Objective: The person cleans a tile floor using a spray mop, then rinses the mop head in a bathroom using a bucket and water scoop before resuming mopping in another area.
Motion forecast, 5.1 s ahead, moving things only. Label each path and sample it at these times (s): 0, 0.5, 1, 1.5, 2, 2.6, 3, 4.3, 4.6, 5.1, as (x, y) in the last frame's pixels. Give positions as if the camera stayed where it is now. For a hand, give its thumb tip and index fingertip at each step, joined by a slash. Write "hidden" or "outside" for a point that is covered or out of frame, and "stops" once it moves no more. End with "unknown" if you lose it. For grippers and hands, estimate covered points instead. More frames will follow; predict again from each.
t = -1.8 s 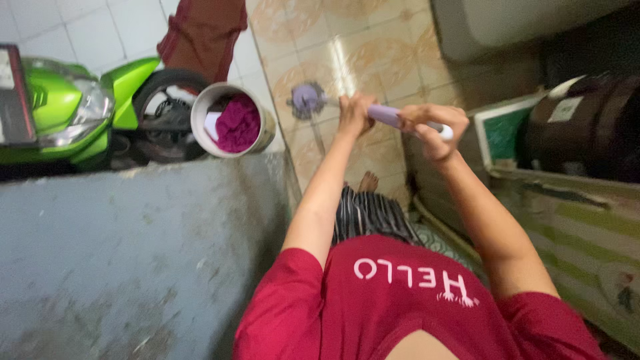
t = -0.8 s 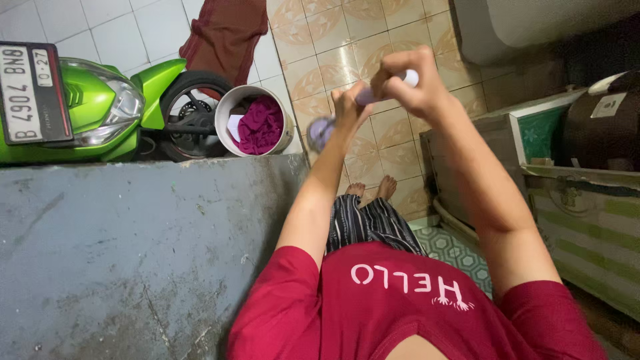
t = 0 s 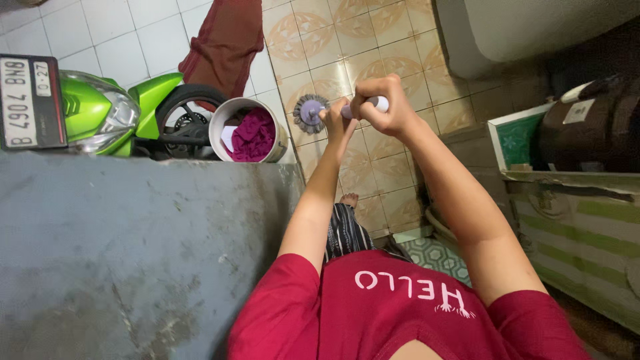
purple spin mop: (345, 111) (422, 199) (419, 163) (421, 143) (491, 261) (461, 212) (420, 227) (392, 246) (391, 240) (401, 250)
left hand: (360, 109)/(352, 110) (428, 178)/(423, 181) (426, 148)/(421, 151) (418, 142)/(422, 136) (493, 241)/(487, 238) (462, 189)/(455, 187) (416, 195)/(412, 197) (392, 213)/(388, 217) (393, 202)/(388, 206) (408, 217)/(404, 218)
right hand: (365, 105)/(366, 110) (487, 202)/(480, 206) (474, 195)/(469, 193) (470, 175)/(462, 178) (564, 278)/(550, 279) (524, 269)/(515, 265) (471, 261)/(461, 259) (438, 304)/(437, 304) (433, 307)/(433, 307) (459, 320)/(454, 315)

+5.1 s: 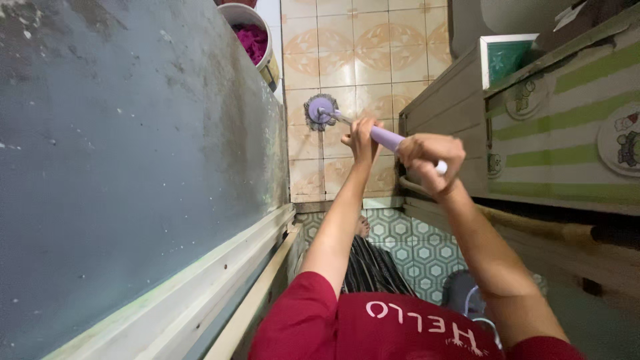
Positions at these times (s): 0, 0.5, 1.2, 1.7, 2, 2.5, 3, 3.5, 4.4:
purple spin mop: (368, 129) (368, 122) (368, 108) (360, 106) (367, 117) (365, 121) (360, 120) (331, 129) (312, 150)
left hand: (381, 125)/(377, 125) (384, 116)/(378, 113) (382, 106)/(377, 108) (376, 103)/(370, 103) (381, 113)/(376, 114) (381, 117)/(375, 114) (375, 115)/(371, 116) (344, 119)/(344, 126) (322, 140)/(321, 142)
right hand: (414, 161)/(410, 159) (429, 125)/(419, 129) (416, 112)/(406, 115) (390, 134)/(389, 135) (411, 137)/(409, 137) (416, 143)/(412, 143) (415, 128)/(406, 130) (368, 102)/(357, 108) (326, 132)/(328, 137)

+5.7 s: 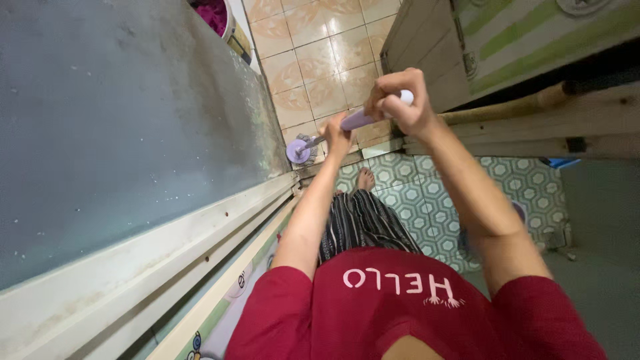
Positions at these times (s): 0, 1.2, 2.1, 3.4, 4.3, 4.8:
purple spin mop: (342, 125) (420, 150) (625, 298) (580, 232) (563, 208) (560, 195)
left hand: (352, 125)/(349, 115) (419, 150)/(418, 144) (576, 271)/(588, 269) (577, 241)/(584, 238) (544, 219)/(538, 215) (539, 210)/(535, 206)
right hand: (386, 103)/(382, 108) (458, 164)/(459, 164) outside (552, 282)/(553, 277) (490, 257)/(499, 265) (485, 257)/(483, 259)

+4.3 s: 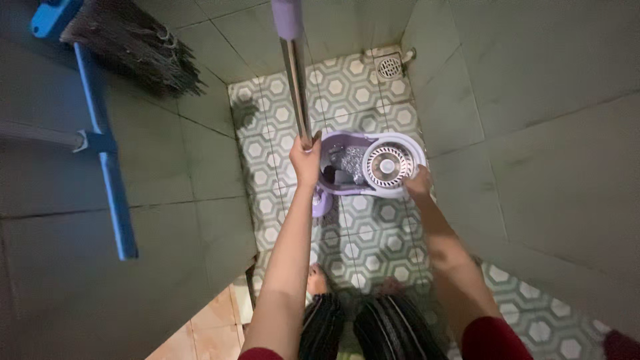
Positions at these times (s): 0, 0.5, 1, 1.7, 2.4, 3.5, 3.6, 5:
purple spin mop: (301, 110) (279, 116) (273, 138) (253, 147) (249, 146) (246, 146) (247, 142) (318, 164)
purple mop bucket with spinner: (368, 165) (366, 166) (350, 173) (393, 170) (409, 141) (384, 123) (370, 127) (342, 135)
left hand: (319, 135)/(313, 141) (305, 141)/(300, 146) (303, 158)/(299, 166) (287, 146)/(283, 154) (284, 145)/(280, 154) (282, 146)/(279, 153) (283, 144)/(280, 156) (329, 168)/(321, 158)
right hand: (400, 174)/(416, 160) (404, 175)/(408, 174) (367, 194)/(374, 182) (393, 164)/(395, 163) (380, 142)/(389, 143) (372, 134)/(380, 133) (391, 127)/(395, 123) (384, 151)/(382, 151)

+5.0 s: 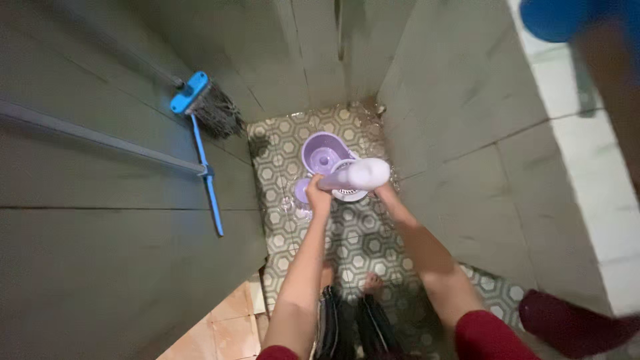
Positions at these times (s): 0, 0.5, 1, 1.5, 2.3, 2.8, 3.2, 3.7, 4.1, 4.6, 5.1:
purple spin mop: (325, 183) (346, 174) (403, 139) (466, 96) (477, 90) (456, 100) (472, 99) (485, 72) (494, 61) (477, 69) (406, 113)
blue water scoop: (555, 18) (555, 18) (555, 18) (555, 18) (555, 18) (555, 18) outside (550, 112) (507, 135) (514, 57) outside
left hand: (331, 186)/(327, 179) (352, 175)/(353, 166) (418, 144)/(409, 147) (497, 89)/(475, 98) (502, 75)/(487, 93) (476, 95)/(466, 97) (497, 81)/(477, 84) (518, 65)/(478, 63) (521, 62)/(480, 49) (495, 73)/(472, 70) (420, 107)/(403, 102)
right hand: (364, 175)/(363, 175) (387, 139)/(384, 129) (444, 132)/(435, 125) (428, 156)/(423, 142) (433, 142)/(438, 132) (621, 38)/(549, 46) outside/(623, 19) (536, 123)/(531, 128) (492, 123)/(491, 130) (501, 89)/(500, 100) outside

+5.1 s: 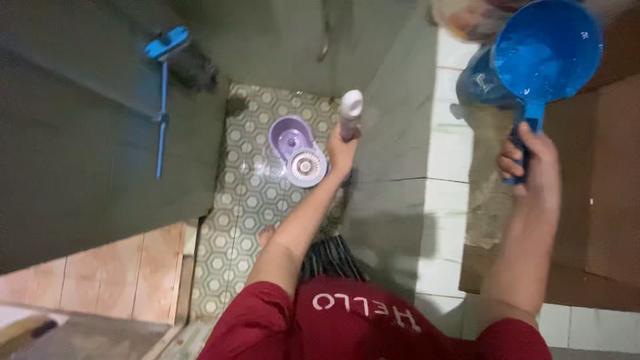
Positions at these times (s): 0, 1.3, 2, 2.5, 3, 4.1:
purple spin mop: (346, 134) (268, 173) (274, 170) (327, 156) (373, 153) (341, 147)
blue water scoop: (535, 62) (360, 157) (348, 81) (541, 70) (479, 183) (528, 95)
left hand: (358, 133)/(348, 124) (274, 165)/(270, 169) (282, 163)/(279, 164) (337, 150)/(331, 152) (382, 155)/(377, 148) (356, 143)/(346, 140)
right hand: (525, 124)/(522, 137) (359, 177)/(367, 176) (365, 133)/(365, 114) (483, 129)/(513, 114) (448, 186)/(465, 185) (489, 127)/(491, 137)

